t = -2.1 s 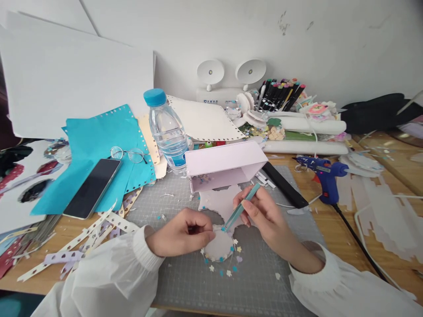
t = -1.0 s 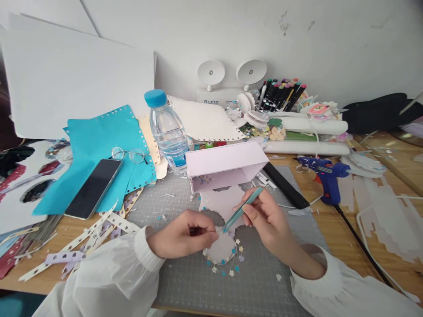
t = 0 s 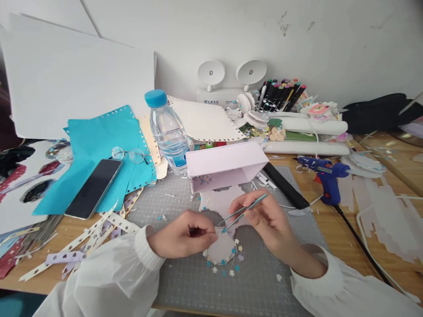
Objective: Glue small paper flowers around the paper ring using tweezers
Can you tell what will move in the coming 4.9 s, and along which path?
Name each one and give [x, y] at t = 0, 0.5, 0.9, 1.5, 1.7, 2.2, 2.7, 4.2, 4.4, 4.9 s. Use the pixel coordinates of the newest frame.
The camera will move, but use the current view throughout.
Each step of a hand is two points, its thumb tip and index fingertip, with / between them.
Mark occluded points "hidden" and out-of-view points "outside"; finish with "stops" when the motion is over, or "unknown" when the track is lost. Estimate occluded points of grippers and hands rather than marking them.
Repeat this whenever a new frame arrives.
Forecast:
teal tweezers: [245, 210] [245, 210] [241, 206] [242, 202] [246, 201] [269, 185] [245, 203] [259, 204] [257, 205] [250, 197]
paper ring with small flowers: [221, 249] [222, 250] [220, 247] [215, 239] [216, 241] [215, 241] [216, 242] [218, 236] [217, 234] [219, 249]
left hand: [220, 238]/[203, 248] [220, 237]/[202, 246] [217, 229]/[203, 239] [213, 218]/[198, 229] [215, 221]/[195, 231] [216, 221]/[195, 231] [215, 225]/[196, 238] [214, 218]/[197, 236] [214, 219]/[197, 236] [219, 236]/[197, 247]
right hand: [247, 209]/[247, 209] [251, 211]/[250, 212] [245, 204]/[244, 203] [247, 200]/[246, 197] [249, 201]/[249, 198] [274, 180]/[272, 178] [249, 196]/[249, 195] [253, 207]/[258, 203] [248, 209]/[256, 204] [248, 196]/[256, 197]

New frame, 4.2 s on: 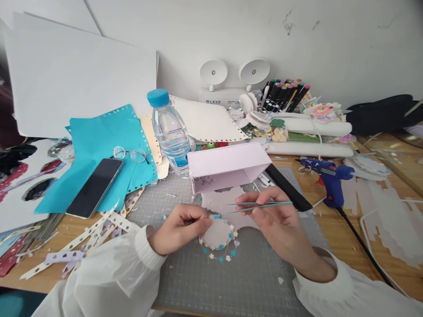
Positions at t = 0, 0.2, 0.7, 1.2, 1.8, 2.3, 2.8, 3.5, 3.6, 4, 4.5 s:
teal tweezers: [261, 206] [259, 207] [252, 198] [251, 208] [246, 215] [245, 219] [247, 218] [239, 211] [250, 202] [243, 208] [242, 214]
paper ring with small flowers: [219, 238] [218, 235] [220, 251] [215, 244] stops
left hand: [215, 220]/[198, 238] [216, 220]/[198, 237] [220, 238]/[197, 248] [211, 210]/[213, 215] [215, 211]/[212, 211] [214, 212]/[210, 211] [214, 216]/[209, 218] [208, 219]/[204, 223] [204, 212]/[198, 215] [204, 204]/[207, 204] [206, 208]/[205, 209]
right hand: [255, 209]/[260, 205] [250, 210]/[258, 206] [250, 197]/[258, 198] [245, 212]/[256, 211] [238, 221]/[251, 219] [236, 226]/[249, 228] [240, 223]/[251, 221] [241, 201]/[250, 209] [249, 197]/[255, 204] [240, 197]/[251, 207] [236, 203]/[249, 212]

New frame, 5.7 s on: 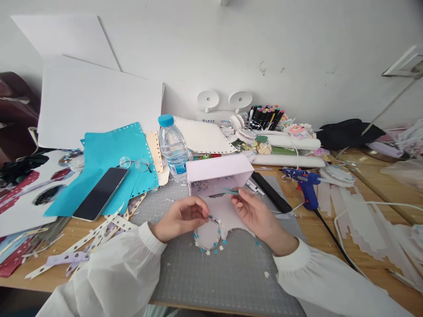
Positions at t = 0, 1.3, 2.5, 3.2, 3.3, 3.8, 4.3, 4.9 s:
teal tweezers: [230, 192] [243, 199] [239, 207] [239, 220] stops
paper ring with small flowers: [209, 235] [214, 253] stops
small lilac paper flower: hidden hidden [211, 195] [209, 210] [209, 210] [208, 214] stops
left hand: [209, 223]/[206, 216] [187, 195]/[181, 210] [191, 197]/[192, 212] [207, 213]/[209, 214] [207, 213]/[208, 214] [207, 214]/[207, 218] [208, 218]/[207, 223] [208, 217]/[205, 220]
right hand: [239, 192]/[238, 191] [234, 195]/[239, 200] [232, 206]/[236, 210] [231, 219]/[236, 223] [230, 218]/[235, 223] [233, 213]/[241, 216] stops

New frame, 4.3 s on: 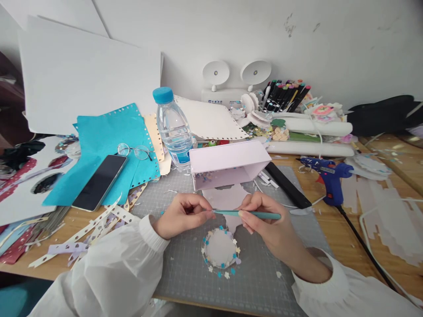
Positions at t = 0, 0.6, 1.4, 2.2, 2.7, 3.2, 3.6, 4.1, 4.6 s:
teal tweezers: [249, 214] [250, 215] [257, 209] [220, 228] [179, 222] [179, 227] [179, 229] [180, 232] [185, 238]
paper ring with small flowers: [220, 250] [220, 250] [220, 250] [220, 250] [230, 244] [231, 239] stops
blue hot glue gun: [330, 173] [330, 173] [330, 173] [330, 173] [330, 173] [330, 173] [329, 170] [308, 184] [279, 204]
small lilac paper flower: [213, 211] [214, 211] [220, 201] [200, 192] [203, 189] [207, 197] [207, 199] [211, 204] [218, 211]
left hand: [215, 214]/[212, 219] [214, 213]/[211, 215] [213, 208]/[212, 212] [215, 205]/[218, 225] [198, 200]/[181, 229] [201, 209]/[183, 234] [202, 211]/[183, 236] [203, 217]/[183, 240] [213, 225]/[188, 245]
right hand: [240, 212]/[249, 216] [242, 211]/[252, 217] [250, 206]/[258, 214] [230, 236]/[219, 232] [233, 227]/[231, 228] [378, 186]/[412, 193] [307, 176]/[339, 175] unknown

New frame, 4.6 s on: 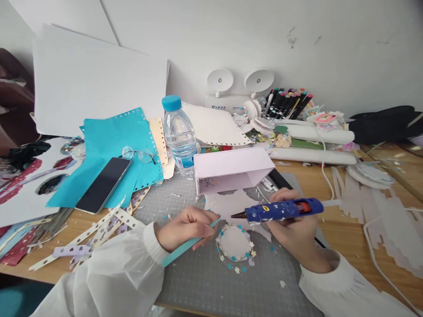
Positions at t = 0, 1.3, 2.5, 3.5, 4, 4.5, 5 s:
teal tweezers: [190, 243] [194, 245] [195, 246] [192, 246] [192, 247] [193, 246] [203, 242]
blue hot glue gun: [284, 211] [280, 213] [281, 214] hidden hidden [329, 180] [329, 180]
small lilac paper flower: [223, 217] [228, 221] [228, 222] [225, 221] [224, 219] [225, 216] [218, 204]
left hand: [218, 231]/[193, 251] [222, 237]/[196, 253] [222, 237]/[196, 253] [220, 235]/[195, 255] [220, 234]/[196, 254] [220, 231]/[198, 255] [219, 215]/[213, 245]

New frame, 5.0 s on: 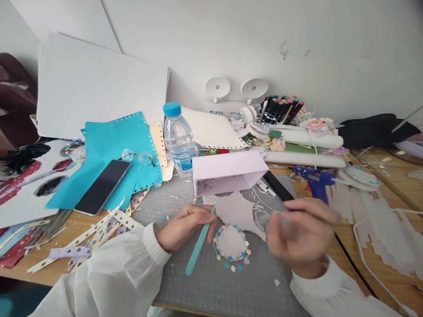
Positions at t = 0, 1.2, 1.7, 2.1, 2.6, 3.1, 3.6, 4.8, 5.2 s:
teal tweezers: [200, 240] [240, 227] [269, 194] [253, 203] [249, 206] [249, 209] stops
small lilac paper flower: [215, 203] [221, 194] [240, 191] [229, 216] [226, 225] stops
left hand: [216, 215]/[210, 243] [223, 214]/[225, 228] [219, 229]/[207, 237] [222, 233]/[208, 241] [225, 232]/[215, 243] [225, 229]/[220, 242] [226, 229]/[221, 242] [227, 228]/[222, 243] [227, 232]/[220, 245]
right hand: [275, 213]/[284, 216] [245, 224]/[239, 233] [258, 195]/[266, 193] [247, 203]/[254, 200] [243, 208]/[249, 205] [241, 208]/[249, 205] [241, 210]/[249, 206] stops

